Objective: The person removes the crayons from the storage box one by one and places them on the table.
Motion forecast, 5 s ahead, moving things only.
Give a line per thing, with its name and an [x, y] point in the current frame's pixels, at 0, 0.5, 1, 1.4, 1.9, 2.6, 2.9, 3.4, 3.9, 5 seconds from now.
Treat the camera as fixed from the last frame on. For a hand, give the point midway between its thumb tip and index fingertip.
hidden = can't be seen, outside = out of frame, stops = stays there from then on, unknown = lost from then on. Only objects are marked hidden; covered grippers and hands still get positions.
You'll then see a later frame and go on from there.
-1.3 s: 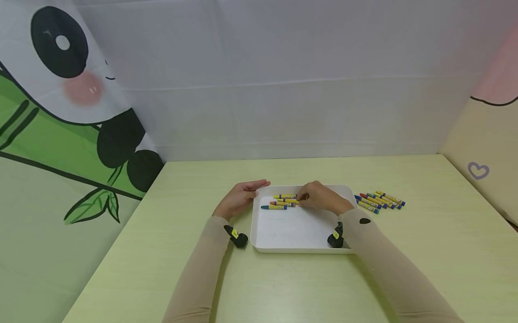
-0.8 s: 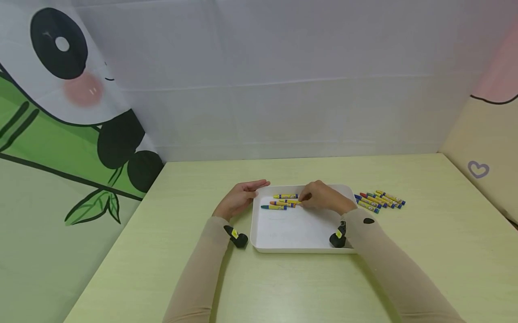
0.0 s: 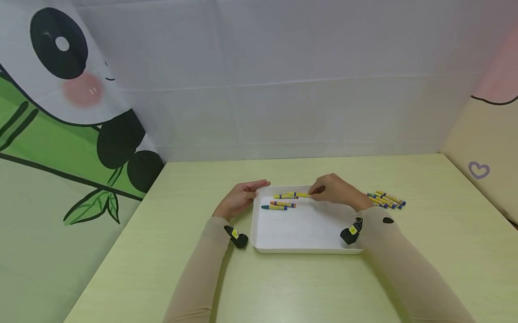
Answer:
yellow crayon: [303, 195] [311, 191] [325, 185] [335, 186] [353, 184] [377, 186] [386, 189] [396, 195] stops
right hand: [303, 197] [314, 194] [329, 189] [338, 190] [356, 189] [378, 192] [387, 195] [396, 200] [397, 203] [390, 197]

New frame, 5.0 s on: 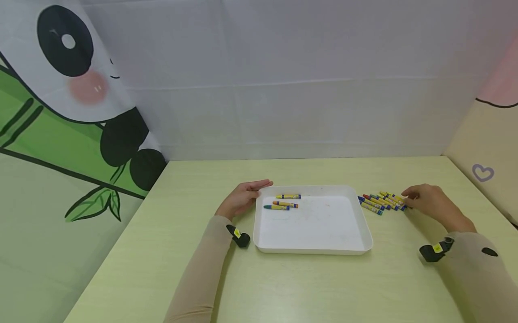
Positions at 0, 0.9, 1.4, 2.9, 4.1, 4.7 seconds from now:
right hand: [393, 198] [355, 180] [334, 180] [288, 201] stops

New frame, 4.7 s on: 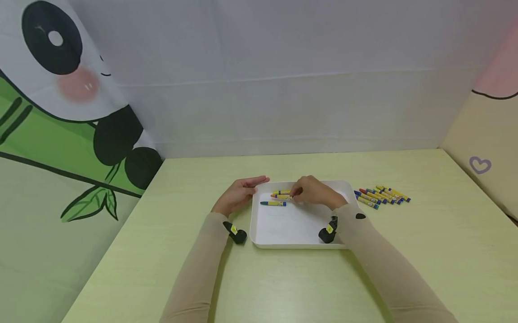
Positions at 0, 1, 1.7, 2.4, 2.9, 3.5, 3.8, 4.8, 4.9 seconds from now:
orange crayon: [283, 196] [295, 189] [315, 184] [334, 183] [344, 184] [359, 187] [365, 190] [368, 205] [369, 207]
right hand: [285, 198] [297, 193] [319, 188] [337, 187] [346, 190] [361, 194] [365, 197] [369, 212] [369, 213]

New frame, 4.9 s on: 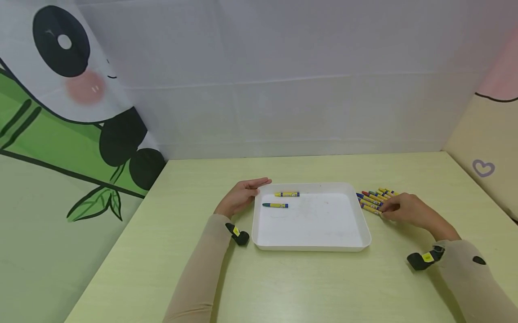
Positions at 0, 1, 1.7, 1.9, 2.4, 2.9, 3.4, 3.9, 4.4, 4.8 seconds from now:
right hand: [373, 215] [371, 216] [366, 205] [363, 201] [347, 191] [331, 187] [314, 188] [301, 192] [293, 195] [290, 196]

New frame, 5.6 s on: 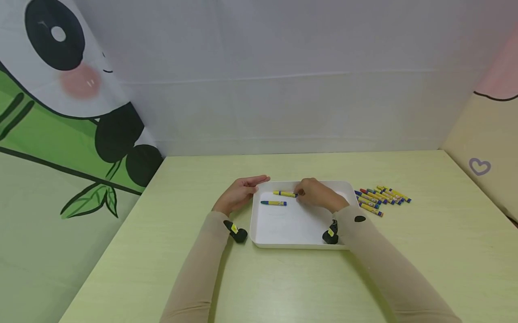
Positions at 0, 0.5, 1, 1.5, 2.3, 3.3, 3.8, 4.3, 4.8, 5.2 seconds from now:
yellow crayon: [286, 193] [286, 195] [288, 196] [288, 196] [293, 193] [312, 189] [326, 188] [348, 186] [369, 184] [376, 188]
right hand: [288, 197] [285, 198] [287, 199] [289, 198] [294, 196] [314, 192] [328, 192] [349, 191] [369, 190] [377, 194]

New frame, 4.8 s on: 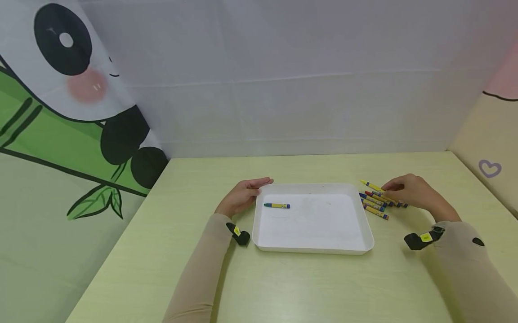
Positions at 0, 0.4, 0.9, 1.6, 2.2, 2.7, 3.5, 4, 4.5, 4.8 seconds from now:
yellow crayon: [373, 186] [381, 190] [392, 188] [406, 195] [408, 199] [409, 200] [411, 201] [411, 201] hidden hidden
right hand: [374, 193] [382, 196] [394, 195] [409, 202] [410, 203] [409, 201] [390, 189] [369, 184] [344, 182] [326, 185]

